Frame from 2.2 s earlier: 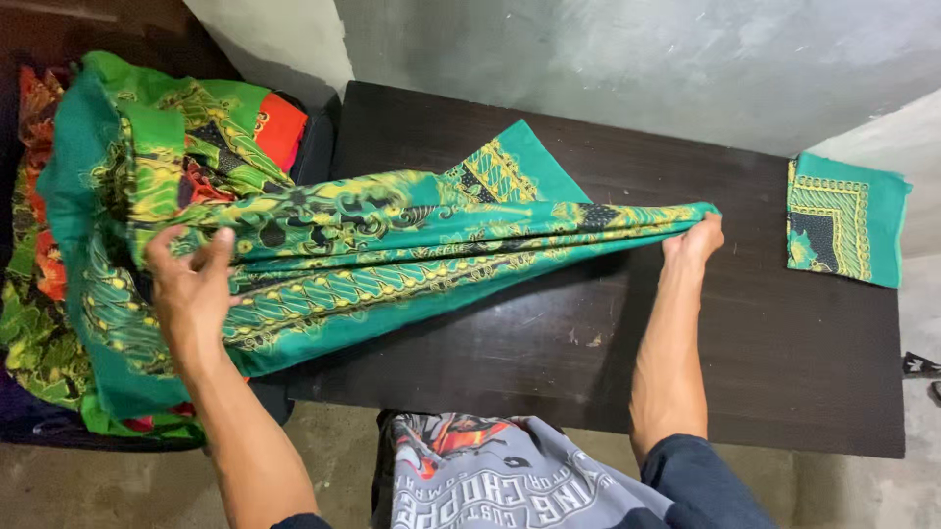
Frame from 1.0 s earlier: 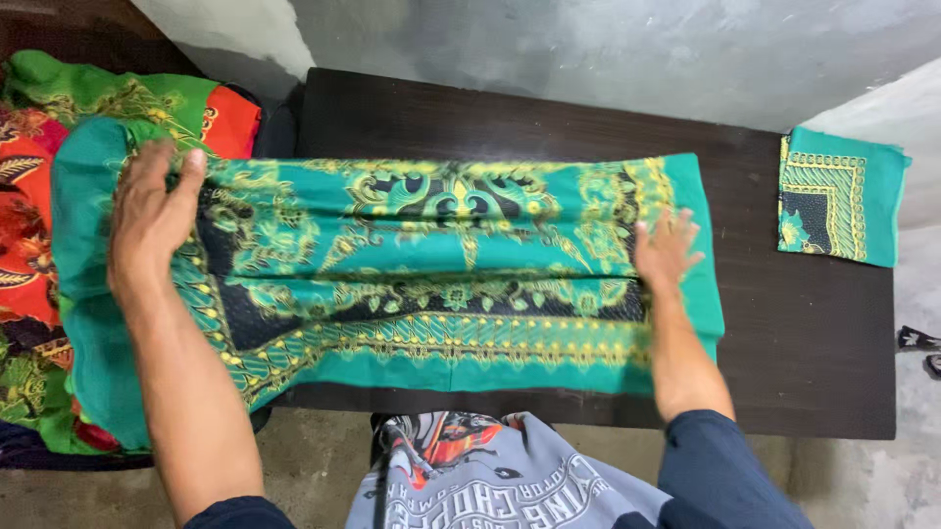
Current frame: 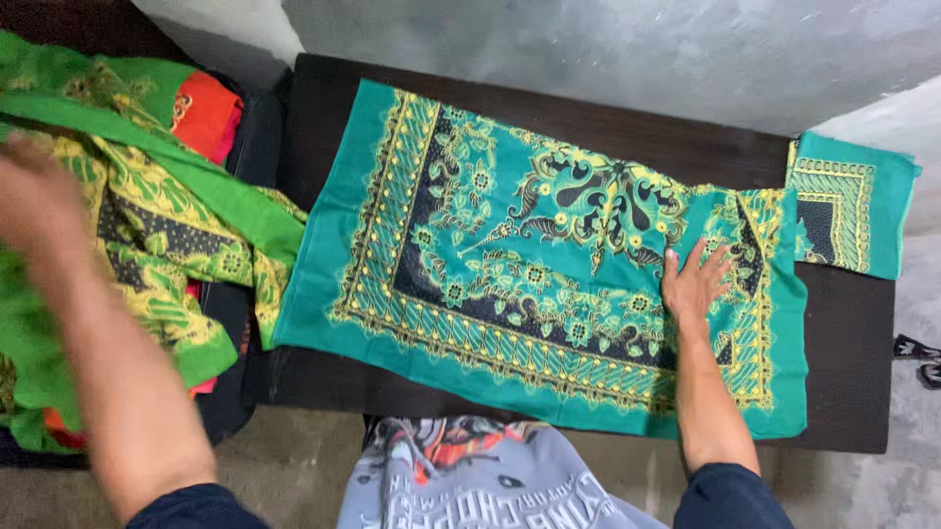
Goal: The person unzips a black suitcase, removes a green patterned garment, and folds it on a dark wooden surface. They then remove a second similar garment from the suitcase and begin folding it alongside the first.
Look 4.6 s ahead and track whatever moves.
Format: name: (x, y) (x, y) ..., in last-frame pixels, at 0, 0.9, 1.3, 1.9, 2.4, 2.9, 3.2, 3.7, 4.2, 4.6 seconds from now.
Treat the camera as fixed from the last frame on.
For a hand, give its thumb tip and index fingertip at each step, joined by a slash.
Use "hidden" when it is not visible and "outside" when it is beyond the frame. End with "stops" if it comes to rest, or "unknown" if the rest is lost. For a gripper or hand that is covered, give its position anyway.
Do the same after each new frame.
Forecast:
teal batik cloth with yellow border: (544, 264) (583, 262) (551, 274) (542, 275) (527, 277) (536, 270) (575, 258) (569, 256) (569, 256) (564, 245)
bright green and yellow batik cloth: (132, 235) (139, 268) stops
left hand: (88, 137)/(54, 120) (364, 221)/(360, 191) (402, 260)/(368, 222) (389, 228)/(358, 200) (411, 216)/(384, 186) (425, 206)/(395, 179) (450, 199)/(413, 169) (401, 202)/(359, 179) (363, 250)/(325, 234) (365, 241)/(339, 229)
right hand: (673, 247)/(709, 233) (627, 230)/(666, 209) (610, 235)/(643, 210) (805, 284)/(837, 277) (797, 227)/(807, 222) (898, 209)/(905, 217) (844, 187)/(888, 163) (701, 242)/(728, 218) (593, 257)/(621, 228) (570, 251)/(596, 223)

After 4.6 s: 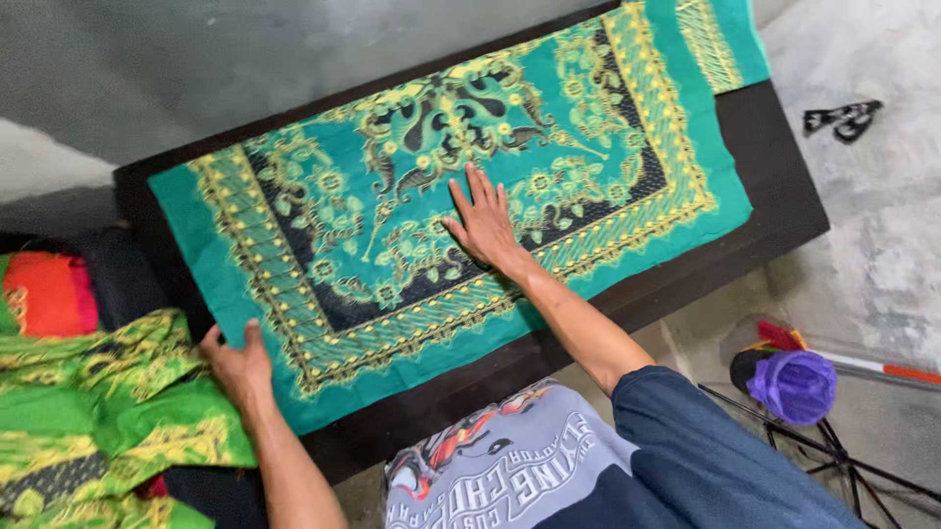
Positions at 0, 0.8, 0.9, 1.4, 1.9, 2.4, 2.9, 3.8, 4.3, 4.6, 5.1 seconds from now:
teal batik cloth with yellow border: (448, 213) (514, 203) (512, 203) (455, 228) (461, 223) (466, 212) (474, 224) (472, 218) (486, 224) (478, 230) (465, 232)
left hand: (253, 325)/(223, 329) (376, 339)/(345, 330) (368, 352)/(342, 349) (293, 402)/(264, 400) (470, 299)/(444, 285) (602, 228)/(581, 209) (592, 220)/(580, 199) (428, 110)/(413, 86) (372, 126)/(346, 110) (337, 152)/(311, 131) (315, 131)/(311, 151)
right hand: (445, 223)/(452, 184) (313, 217)/(321, 212) (317, 216)/(324, 218) (238, 254)/(243, 252) (392, 138)/(382, 124) (540, 87)/(541, 80) (530, 141)/(534, 117) (520, 75)/(510, 73) (535, 70)/(528, 69) (530, 90)/(534, 80) (537, 55)/(546, 72)

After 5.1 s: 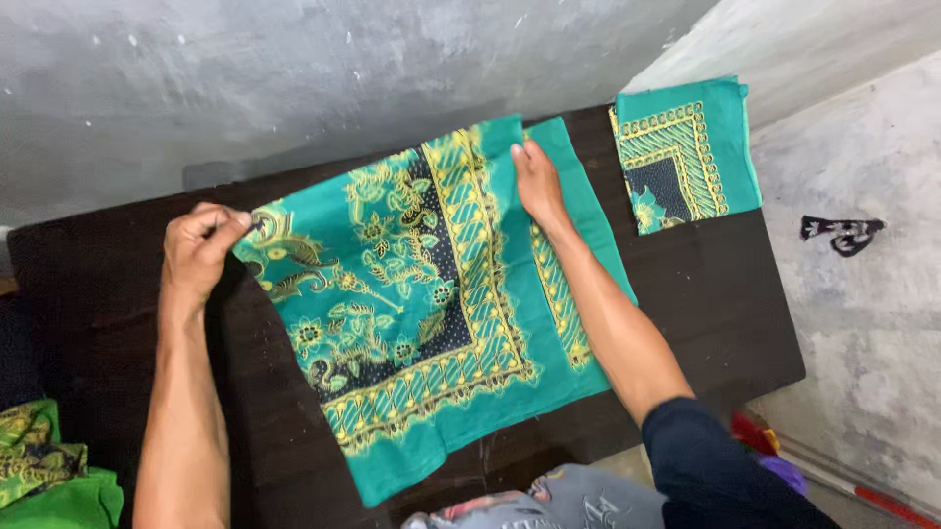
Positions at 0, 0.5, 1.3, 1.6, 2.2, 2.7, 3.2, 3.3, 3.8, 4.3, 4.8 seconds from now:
teal batik cloth with yellow border: (426, 301) (446, 307) (437, 294) (424, 291) (403, 319) (402, 297) (396, 312) (401, 318) (390, 321) (403, 310) (402, 304)
left hand: (250, 222)/(246, 238) (271, 243)/(274, 231) (269, 233)/(253, 227) (253, 253)/(222, 246) (225, 241)/(199, 236) (204, 236)/(187, 242) (210, 258)/(193, 255) (210, 260)/(195, 258) (212, 255)/(192, 255) (209, 263)/(198, 249) (212, 257)/(212, 241)
right hand: (517, 151)/(525, 167) (528, 221)/(538, 207) (562, 274)/(560, 254) (571, 292)/(567, 279) (526, 401)/(518, 375) (564, 338)/(570, 326) (460, 239)/(484, 229) (465, 229)/(469, 223) (475, 196)/(474, 168) (482, 160)/(490, 143) (499, 149)/(509, 139)

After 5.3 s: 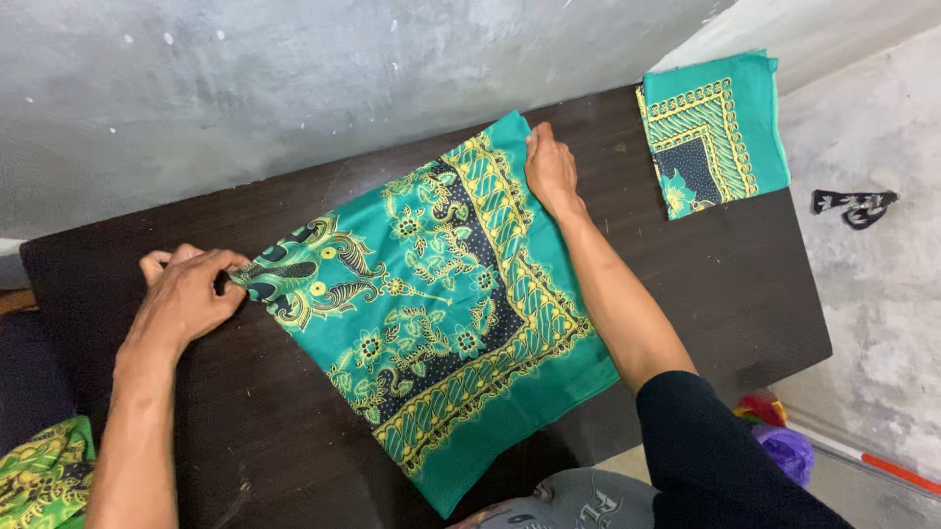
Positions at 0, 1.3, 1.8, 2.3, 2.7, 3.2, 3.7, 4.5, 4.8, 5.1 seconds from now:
teal batik cloth with yellow border: (434, 309) (416, 298) (399, 293) (405, 281) (415, 296) (421, 317) (431, 314) (429, 313) (428, 322) (431, 327)
left hand: (236, 286)/(242, 266) (209, 214)/(198, 221) (231, 274)/(189, 263) (415, 471)/(384, 433) (379, 482)/(367, 456) (329, 479)/(317, 460) (329, 465)/(310, 457) (330, 493)/(315, 467) (335, 486)/(312, 476) (329, 483)/(307, 479)
right hand: (528, 134)/(535, 136) (518, 128)/(520, 123) (556, 194)/(556, 191) (555, 325)/(572, 311) (566, 319)/(557, 310) (579, 324)/(569, 318) (591, 325)/(575, 315) (584, 345)/(585, 339) (587, 354)/(588, 347) (592, 368)/(597, 355)

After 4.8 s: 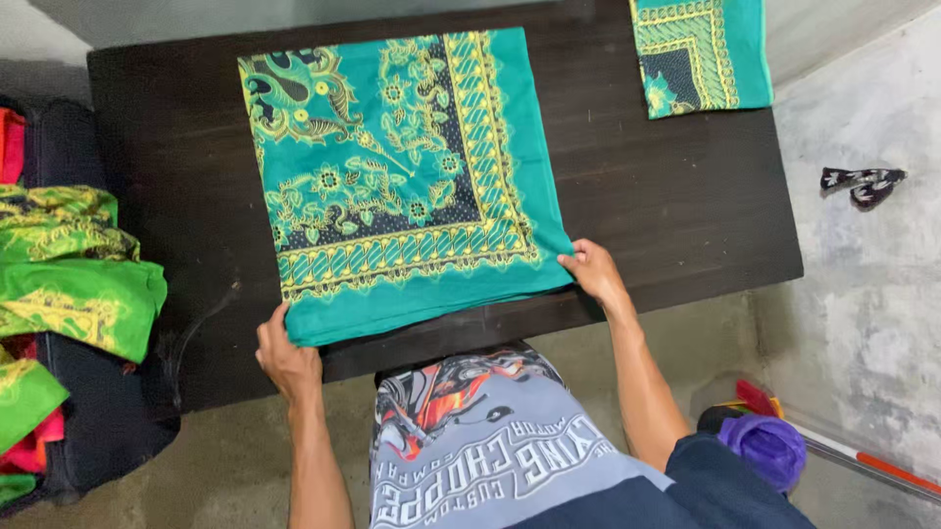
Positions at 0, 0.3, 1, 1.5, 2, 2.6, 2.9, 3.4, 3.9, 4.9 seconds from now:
left hand: (300, 316)/(282, 302) (298, 323)/(278, 314) (340, 259)/(294, 237) (330, 230)/(277, 205) (312, 158)/(265, 134) (331, 90)/(286, 52) (301, 98)/(258, 67) (347, 246)/(306, 215) (329, 261)/(304, 232) (358, 237)/(318, 204)
right hand: (559, 256)/(562, 253) (562, 267)/(569, 260) (477, 128)/(495, 95) (457, 94)/(477, 58) (394, 77)/(414, 41) (460, 68)/(488, 32) (429, 67)/(444, 24) (240, 109)/(233, 65) (329, 215)/(333, 172) (510, 174)/(537, 140)

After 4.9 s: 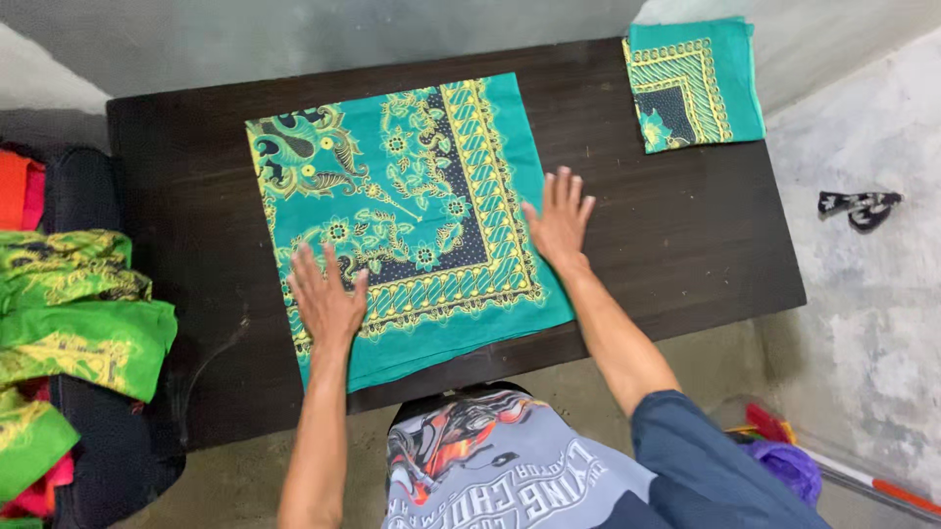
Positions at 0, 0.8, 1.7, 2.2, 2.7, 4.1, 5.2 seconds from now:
teal batik cloth with yellow border: (409, 232) (413, 238) (408, 241) (396, 206) (389, 180) (395, 203) (396, 202)
left hand: (368, 270)/(329, 241) (298, 393)/(312, 357) (293, 319)/(288, 317) (252, 220)/(245, 219) (243, 162)/(235, 161) (395, 245)/(370, 206) (278, 252)/(255, 249)
right hand: (513, 206)/(537, 173) (560, 324)/(556, 294) (538, 251)/(531, 237) (512, 150)/(512, 136) (502, 109)/(510, 104) (399, 245)/(403, 205) (376, 213)/(385, 174)

